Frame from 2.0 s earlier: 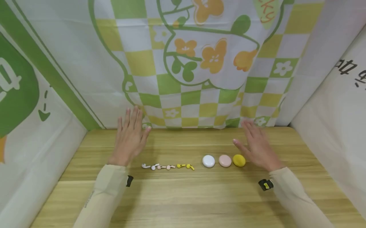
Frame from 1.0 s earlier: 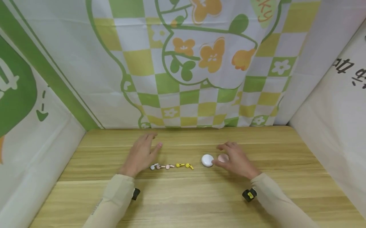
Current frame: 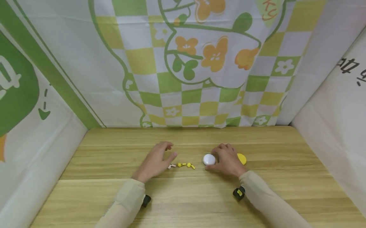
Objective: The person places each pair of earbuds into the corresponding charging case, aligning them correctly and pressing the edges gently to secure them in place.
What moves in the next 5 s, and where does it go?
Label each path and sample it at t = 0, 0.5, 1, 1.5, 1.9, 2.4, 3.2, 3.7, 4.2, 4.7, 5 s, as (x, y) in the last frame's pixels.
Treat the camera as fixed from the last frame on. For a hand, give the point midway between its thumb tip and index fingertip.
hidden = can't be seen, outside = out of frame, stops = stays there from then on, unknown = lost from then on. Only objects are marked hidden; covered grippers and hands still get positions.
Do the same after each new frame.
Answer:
white round charging case: (209, 160) (209, 160) (207, 158) (204, 155) (202, 155) (199, 157) (199, 152) (198, 148) (199, 149) (199, 151) (197, 151)
left hand: (170, 148) (173, 149) (176, 149) (179, 149) (184, 150) (190, 153) (190, 151) (189, 147) stops
right hand: (203, 160) (203, 160) (201, 158) (198, 157) (196, 157) (193, 158) (193, 155) (195, 151) (195, 151) (194, 153) (194, 155)

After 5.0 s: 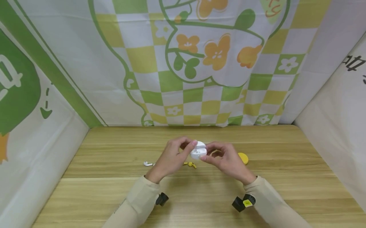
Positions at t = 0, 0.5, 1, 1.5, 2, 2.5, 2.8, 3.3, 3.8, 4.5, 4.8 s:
white round charging case: (198, 151) (198, 151) (200, 151) (204, 150) (207, 149) (206, 149) (205, 150) (202, 149) (200, 147) stops
white earbud: (148, 163) (148, 163) (148, 163) (148, 163) (148, 163) (147, 165) (147, 165) (153, 154) (163, 146) (172, 141) (174, 140)
left hand: (192, 145) (190, 143) (180, 139) (157, 144) (146, 156) (143, 163) (142, 163) (148, 152) (159, 145) (168, 139) (170, 138)
right hand: (196, 154) (196, 155) (197, 155) (202, 154) (204, 153) (204, 153) (202, 154) (200, 153) (198, 151) (195, 150) (194, 150)

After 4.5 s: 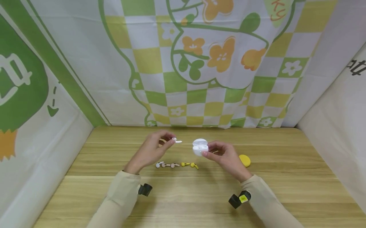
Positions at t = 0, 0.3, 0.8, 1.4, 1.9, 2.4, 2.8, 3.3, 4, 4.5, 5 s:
white earbud: (177, 141) (179, 139) (182, 139) (190, 140) (195, 144) (198, 144) (198, 143) (200, 144) (203, 146) (204, 146) (206, 146)
left hand: (171, 139) (173, 139) (175, 137) (184, 138) (191, 142) (193, 143) (193, 143) (194, 144) (182, 143) (168, 145) (158, 152)

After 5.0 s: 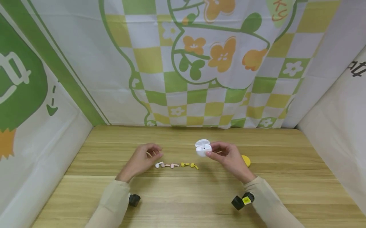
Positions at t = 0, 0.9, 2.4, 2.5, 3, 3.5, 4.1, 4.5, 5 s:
white earbud: (158, 165) (159, 164) (159, 155) (160, 154) (169, 147) (179, 144) (188, 144) (191, 145) (194, 146)
left hand: (158, 152) (154, 162) (155, 156) (156, 155) (164, 148) (173, 145) (183, 145) (186, 145) (189, 146)

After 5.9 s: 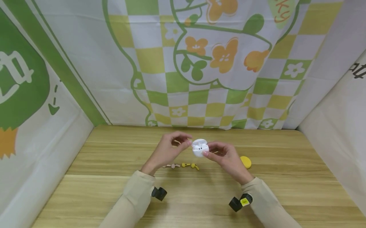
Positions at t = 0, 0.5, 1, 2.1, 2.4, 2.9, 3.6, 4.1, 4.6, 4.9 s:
white round charging case: (200, 148) (199, 148) (200, 150) (201, 150) (202, 153) (209, 169) (217, 182) stops
left hand: (187, 140) (188, 142) (190, 145) (192, 149) (193, 151) (179, 144) (172, 142) stops
right hand: (198, 150) (197, 150) (197, 151) (195, 151) (195, 153) (203, 170) (210, 181) (211, 182) (212, 181) (216, 171)

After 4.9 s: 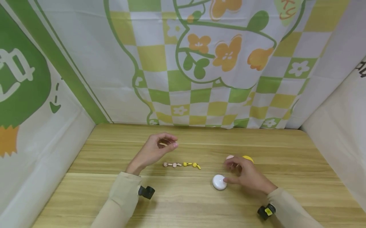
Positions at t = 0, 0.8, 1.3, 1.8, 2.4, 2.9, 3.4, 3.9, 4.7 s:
pink round charging case: (230, 158) (230, 158) (232, 161) (232, 160) (223, 156) (214, 156) (208, 159) (206, 158) (204, 153)
left hand: (173, 142) (173, 143) (174, 144) (174, 144) (179, 145) (192, 152) (200, 156) (198, 156) (196, 153)
right hand: (218, 170) (223, 159) (224, 160) (224, 160) (215, 157) (207, 157) (200, 160) (200, 157) (202, 155)

